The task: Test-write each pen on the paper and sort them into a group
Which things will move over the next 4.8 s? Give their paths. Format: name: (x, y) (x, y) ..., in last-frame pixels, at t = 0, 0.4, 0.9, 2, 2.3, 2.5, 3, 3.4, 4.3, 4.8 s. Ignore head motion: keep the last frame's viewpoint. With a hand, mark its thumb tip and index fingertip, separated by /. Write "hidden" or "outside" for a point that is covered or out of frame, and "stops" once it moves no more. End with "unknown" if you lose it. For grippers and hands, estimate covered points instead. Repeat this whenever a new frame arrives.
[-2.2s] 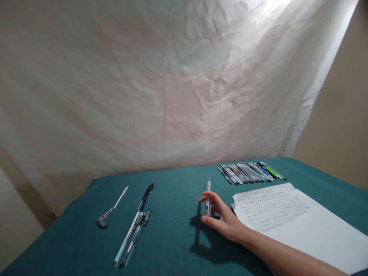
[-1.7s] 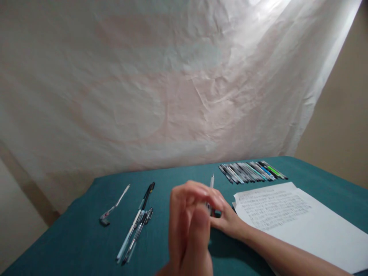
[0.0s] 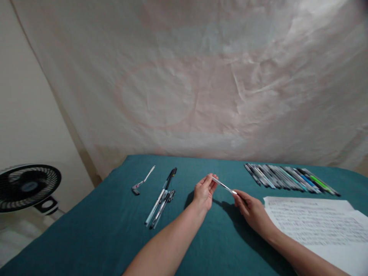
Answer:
translucent white pen grip section: (218, 182) (221, 184) (221, 186) (221, 186) (221, 186) (220, 186) (220, 186) (217, 184) (206, 192) hidden
left hand: (211, 176)/(211, 176) (215, 176)/(218, 175) (216, 177)/(214, 179) (217, 178)/(213, 181) (217, 178)/(213, 181) (217, 178)/(213, 181) (216, 177)/(214, 181) (212, 174)/(211, 178) (213, 183)/(208, 185) (225, 182)/(224, 187)
right hand: (235, 197)/(230, 195) (234, 193)/(228, 199) (232, 198)/(231, 197) (232, 195)/(230, 204) (230, 198)/(229, 199) (232, 195)/(231, 205) (232, 194)/(230, 203) (230, 198)/(230, 201) (234, 193)/(229, 201) (235, 194)/(229, 198)

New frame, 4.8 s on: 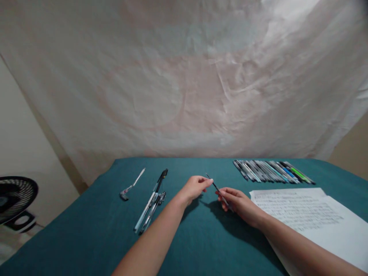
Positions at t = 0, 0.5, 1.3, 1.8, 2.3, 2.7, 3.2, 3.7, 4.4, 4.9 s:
small metal pen spring: (208, 176) (209, 177) (210, 175) (210, 174) hidden hidden hidden (177, 203) (201, 175) (202, 177)
left hand: (213, 181)/(212, 186) (215, 183)/(215, 186) (216, 182)/(216, 185) (217, 183)/(218, 185) (193, 183)/(193, 183) (197, 190)/(197, 189) (162, 197)/(163, 198) (172, 196)/(170, 199) (201, 178)/(202, 178) (200, 174)/(200, 176)

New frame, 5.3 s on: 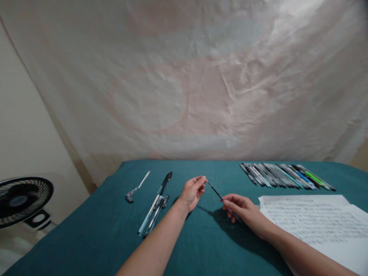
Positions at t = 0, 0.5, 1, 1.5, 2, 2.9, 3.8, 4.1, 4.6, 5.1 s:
translucent white pen grip section: hidden hidden hidden (193, 202) (199, 182) (200, 178) (204, 180) (211, 185) (215, 188) (216, 189)
left hand: (205, 178)/(205, 180) (209, 181)/(209, 182) (211, 183)/(211, 182) (199, 194)/(194, 193) (202, 179)/(199, 176) (198, 175)/(196, 173) (203, 178)/(200, 175) (212, 184)/(208, 181) (214, 185)/(210, 182) (211, 184)/(209, 183)

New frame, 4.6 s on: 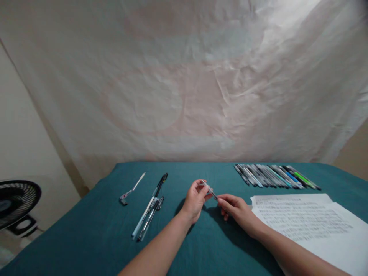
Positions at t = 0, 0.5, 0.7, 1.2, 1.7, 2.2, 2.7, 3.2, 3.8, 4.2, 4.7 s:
left hand: (209, 187)/(205, 183) (206, 185)/(204, 185) (205, 185)/(203, 186) (205, 186)/(204, 184) (208, 187)/(207, 186) (206, 187)/(206, 186) (202, 184)/(200, 184) stops
right hand: (220, 200)/(215, 202) (218, 200)/(219, 202) (219, 200)/(219, 203) (221, 197)/(219, 208) (223, 194)/(221, 207) (220, 197)/(220, 210) (221, 195)/(217, 205) (219, 199)/(218, 201) (219, 202)/(219, 200) (220, 199)/(220, 206) (220, 200)/(220, 205)

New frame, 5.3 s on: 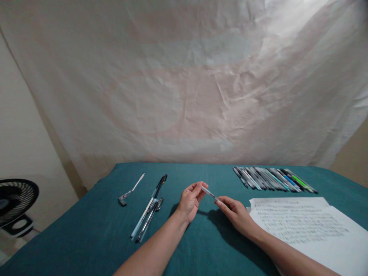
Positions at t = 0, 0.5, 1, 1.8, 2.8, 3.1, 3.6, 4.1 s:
clear retractable pen with black refill: (216, 198) (218, 199) (213, 190) (228, 195) (268, 174) (309, 194) (336, 216) (339, 215)
translucent white pen grip section: (206, 190) (207, 190) (199, 186) (214, 191) (256, 169) (289, 197) (306, 211) (315, 221)
left hand: (201, 185)/(203, 184) (202, 185)/(204, 184) (194, 183)/(194, 183) (207, 188)/(209, 188) (255, 254)/(258, 226) (256, 255)/(258, 231) (255, 260)/(261, 236) (254, 258)/(260, 236)
right hand: (219, 203)/(218, 209) (222, 202)/(217, 207) (230, 192)/(217, 187) (225, 196)/(218, 187) (261, 176)/(254, 169) (301, 192)/(304, 197) (311, 213)/(308, 213) (316, 215)/(320, 221)

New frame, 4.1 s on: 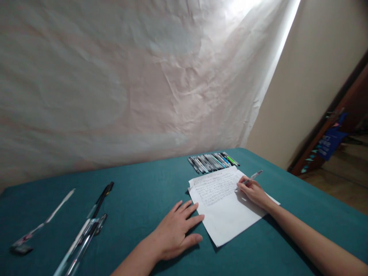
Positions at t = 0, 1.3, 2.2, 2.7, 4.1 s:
clear retractable pen with black refill: (249, 180) (249, 181) (250, 179) (211, 210) (183, 195)
translucent white pen grip section: (239, 189) (240, 189) (239, 185) (200, 193) (178, 180)
right hand: (239, 184)/(241, 188) (239, 185)/(242, 189) (239, 182)/(240, 186) (202, 201)/(196, 198) (179, 195)/(182, 198)

